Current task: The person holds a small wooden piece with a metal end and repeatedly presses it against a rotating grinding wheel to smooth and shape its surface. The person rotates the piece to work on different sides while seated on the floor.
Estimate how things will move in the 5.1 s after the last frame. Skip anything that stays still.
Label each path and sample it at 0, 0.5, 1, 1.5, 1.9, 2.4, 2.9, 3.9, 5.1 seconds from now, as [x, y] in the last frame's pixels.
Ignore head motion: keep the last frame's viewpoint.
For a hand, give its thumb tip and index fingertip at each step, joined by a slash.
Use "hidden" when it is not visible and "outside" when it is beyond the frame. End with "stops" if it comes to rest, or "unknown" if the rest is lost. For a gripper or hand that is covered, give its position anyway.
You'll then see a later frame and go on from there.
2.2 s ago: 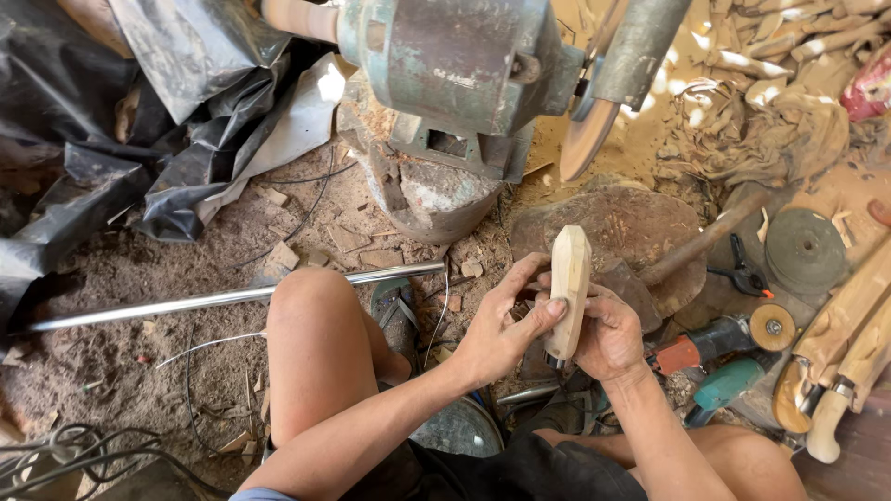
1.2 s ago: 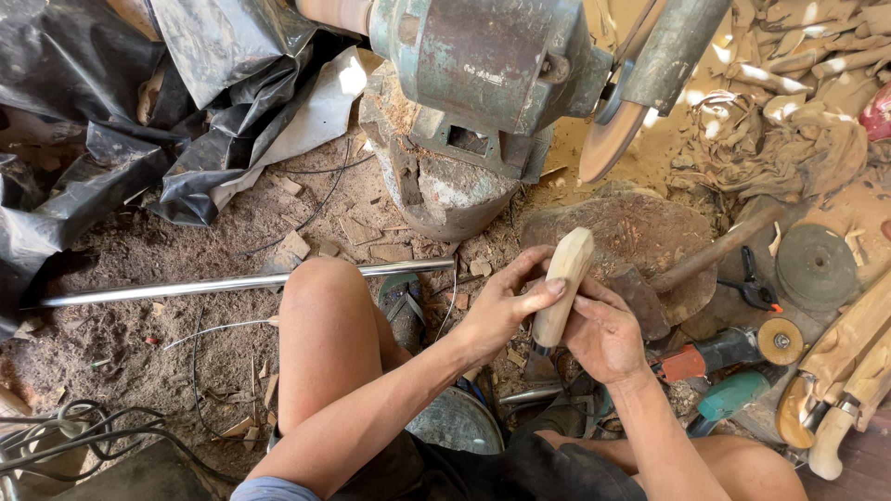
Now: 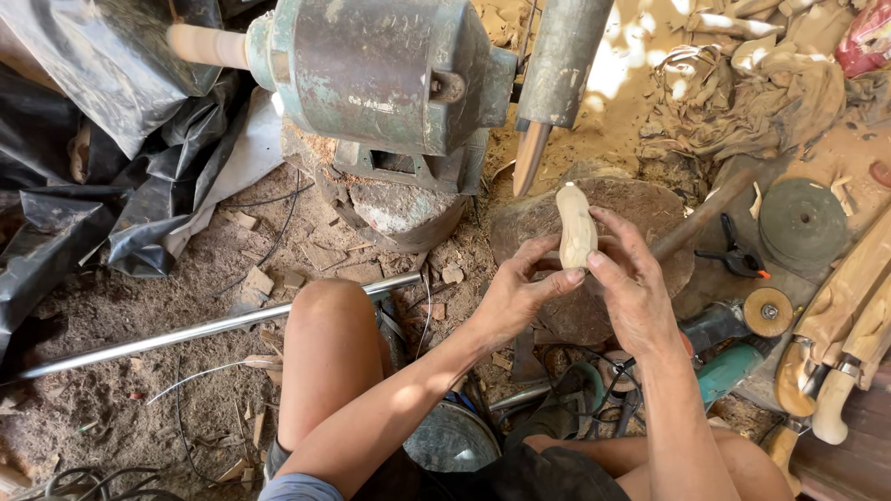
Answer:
curved wooden handle with metal end: [576, 230] [564, 241] [562, 203] [557, 200] [558, 196] [556, 196] [560, 199] [535, 302] [305, 365]
left hand: [581, 279]/[567, 237] [554, 240]/[541, 201] [574, 203]/[537, 166] [584, 193]/[566, 175] [580, 193]/[570, 184] [575, 203]/[557, 185] [582, 225]/[563, 228] [498, 290]/[480, 267] [275, 377]/[288, 325]
right hand: [594, 257]/[594, 214] [589, 244]/[575, 212] [582, 208]/[580, 178] [570, 195]/[568, 167] [568, 191]/[567, 164] [567, 189]/[571, 164] [565, 186]/[571, 161] [591, 318]/[562, 290] [337, 440]/[349, 371]

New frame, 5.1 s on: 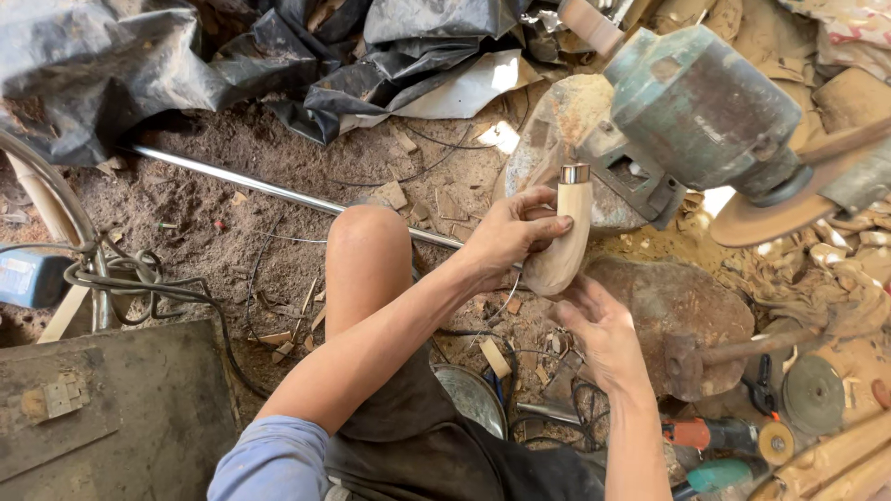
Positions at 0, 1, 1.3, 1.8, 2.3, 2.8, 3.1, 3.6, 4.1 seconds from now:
curved wooden handle with metal end: [568, 234] [552, 248] [560, 252] [731, 297] [791, 281] [777, 266] [773, 267] [767, 269] [760, 268]
left hand: [569, 223]/[571, 199] [534, 219]/[560, 221] [542, 226]/[566, 230] [708, 329]/[688, 306] [778, 320]/[770, 296] [782, 295]/[767, 278] [783, 286]/[769, 276] [780, 283]/[765, 278] [775, 275]/[761, 270]
right hand: [558, 303]/[565, 266] [542, 311]/[560, 273] [587, 298]/[567, 274] [748, 319]/[746, 287] [812, 290]/[783, 274] [797, 265]/[774, 254] [797, 253]/[778, 242] [788, 254]/[773, 244] [782, 256]/[764, 252]

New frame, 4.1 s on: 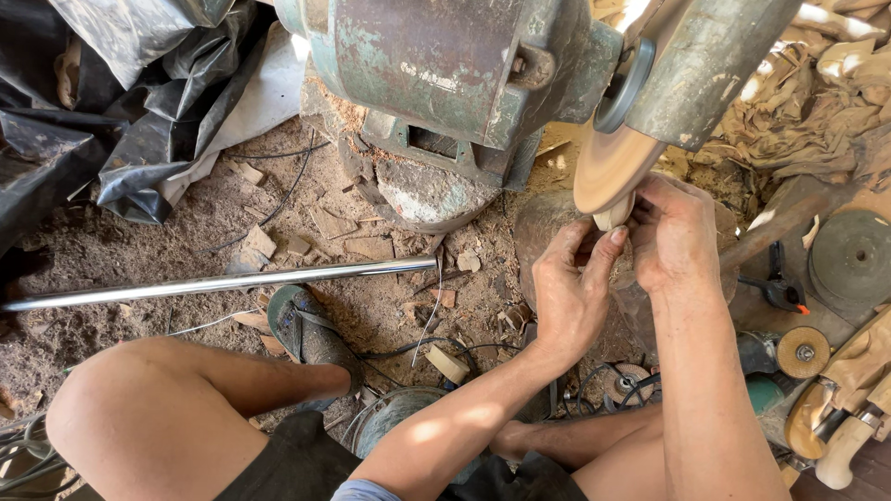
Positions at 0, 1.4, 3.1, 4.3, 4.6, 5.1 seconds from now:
curved wooden handle with metal end: [614, 213] [609, 229] [578, 288] [674, 349] [641, 347] [660, 263]
left hand: [619, 234]/[611, 219] [621, 270]/[608, 241] [585, 316]/[578, 284] [643, 403]/[651, 345] [602, 334]/[634, 296] [611, 302]/[611, 223]
right hand: [644, 175]/[627, 174] [641, 196]/[622, 184] [571, 296]/[573, 269] [707, 367]/[729, 304] [694, 352]/[678, 342] [707, 271]/[677, 232]

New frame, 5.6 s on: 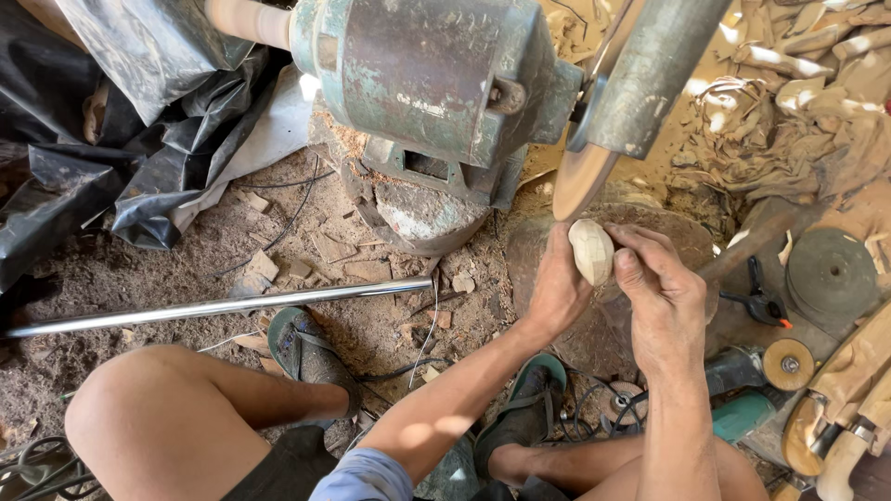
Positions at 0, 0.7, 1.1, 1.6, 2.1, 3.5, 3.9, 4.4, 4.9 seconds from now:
curved wooden handle with metal end: [590, 250] [586, 233] [588, 235] [586, 248] [575, 264] [286, 62] [279, 142] [319, 181] [306, 172]
green bench grinder on stump base: [423, 72] [423, 72] [423, 72] [423, 72] [423, 72] [502, 70] [490, 58] [504, 56] [497, 57]
left hand: [602, 256]/[580, 215] [619, 229]/[609, 212] [603, 247]/[601, 227] [601, 290]/[586, 289] [567, 316]/[565, 314] [333, 115]/[334, 93] [312, 152]/[312, 145] [305, 171]/[322, 169] [339, 205]/[292, 187]
right hand: [620, 255]/[615, 232] [605, 229]/[606, 205] [606, 229]/[611, 204] [605, 230]/[614, 208] [610, 248]/[608, 237] [516, 152]/[546, 156] [521, 123]/[542, 106] [465, 201]/[483, 204] [539, 129]/[525, 130]

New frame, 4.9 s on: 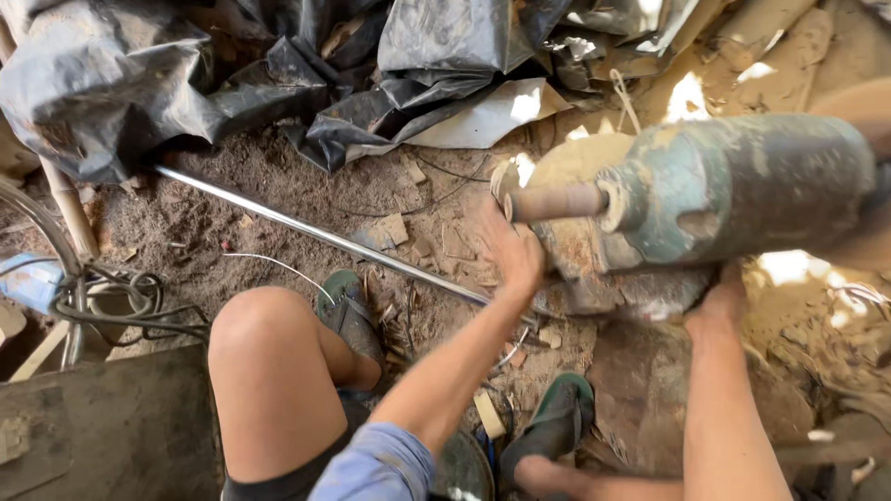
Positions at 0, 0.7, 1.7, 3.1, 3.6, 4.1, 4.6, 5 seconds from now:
curved wooden handle with metal end: [504, 188] [480, 145] [516, 220] [543, 151] [527, 212] [553, 178] [559, 131] [561, 136]
green bench grinder on stump base: [759, 188] [742, 197] [751, 199] stops
left hand: [518, 232]/[481, 193] [500, 167]/[485, 161] [503, 198]/[540, 212] [512, 136]/[536, 157] [504, 183]/[538, 191] [535, 157]/[566, 173] [535, 112]/[563, 129] [537, 118]/[556, 138]
right hand: [732, 254]/[709, 242] [705, 283]/[697, 277] [538, 244]/[503, 248] [553, 191]/[534, 175] [550, 242]/[518, 239] [562, 213]/[546, 193] [569, 178]/[550, 166] [566, 194]/[555, 176]

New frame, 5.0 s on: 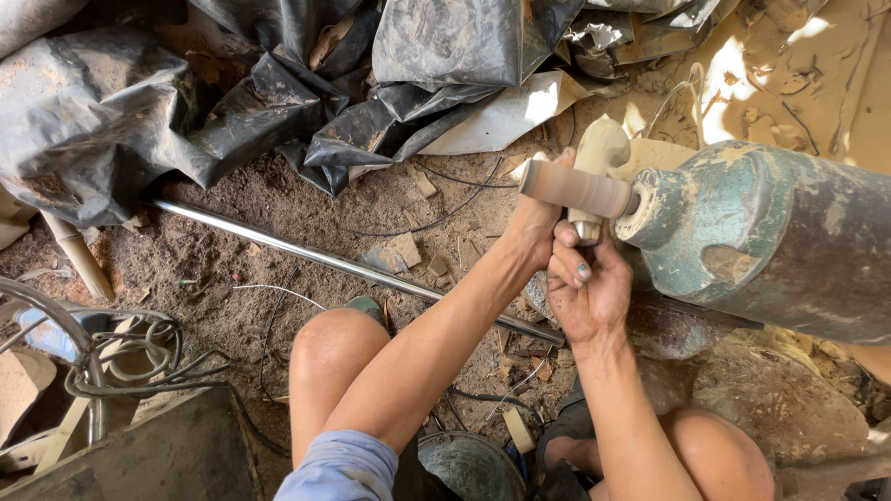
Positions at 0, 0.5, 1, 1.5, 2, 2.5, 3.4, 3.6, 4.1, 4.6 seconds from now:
curved wooden handle with metal end: [593, 170] [575, 247] [574, 270] [574, 263] [582, 199] [588, 165] [583, 231] [577, 251] [575, 274] [573, 280]
left hand: [566, 148]/[586, 169] [553, 216]/[581, 225] [549, 243]/[575, 246] [551, 235]/[581, 238] [551, 165]/[570, 183] [565, 144]/[580, 148] [570, 197]/[587, 196] [558, 218]/[576, 200] [554, 243]/[576, 227] [555, 255]/[574, 235]
right hand: [598, 234]/[588, 216] [591, 289]/[568, 278] [594, 315]/[563, 316] [582, 310]/[563, 295] [587, 248]/[573, 235] [596, 221]/[581, 212] [589, 273]/[578, 255] [590, 289]/[574, 285] [586, 321]/[562, 321] [588, 320]/[554, 323]

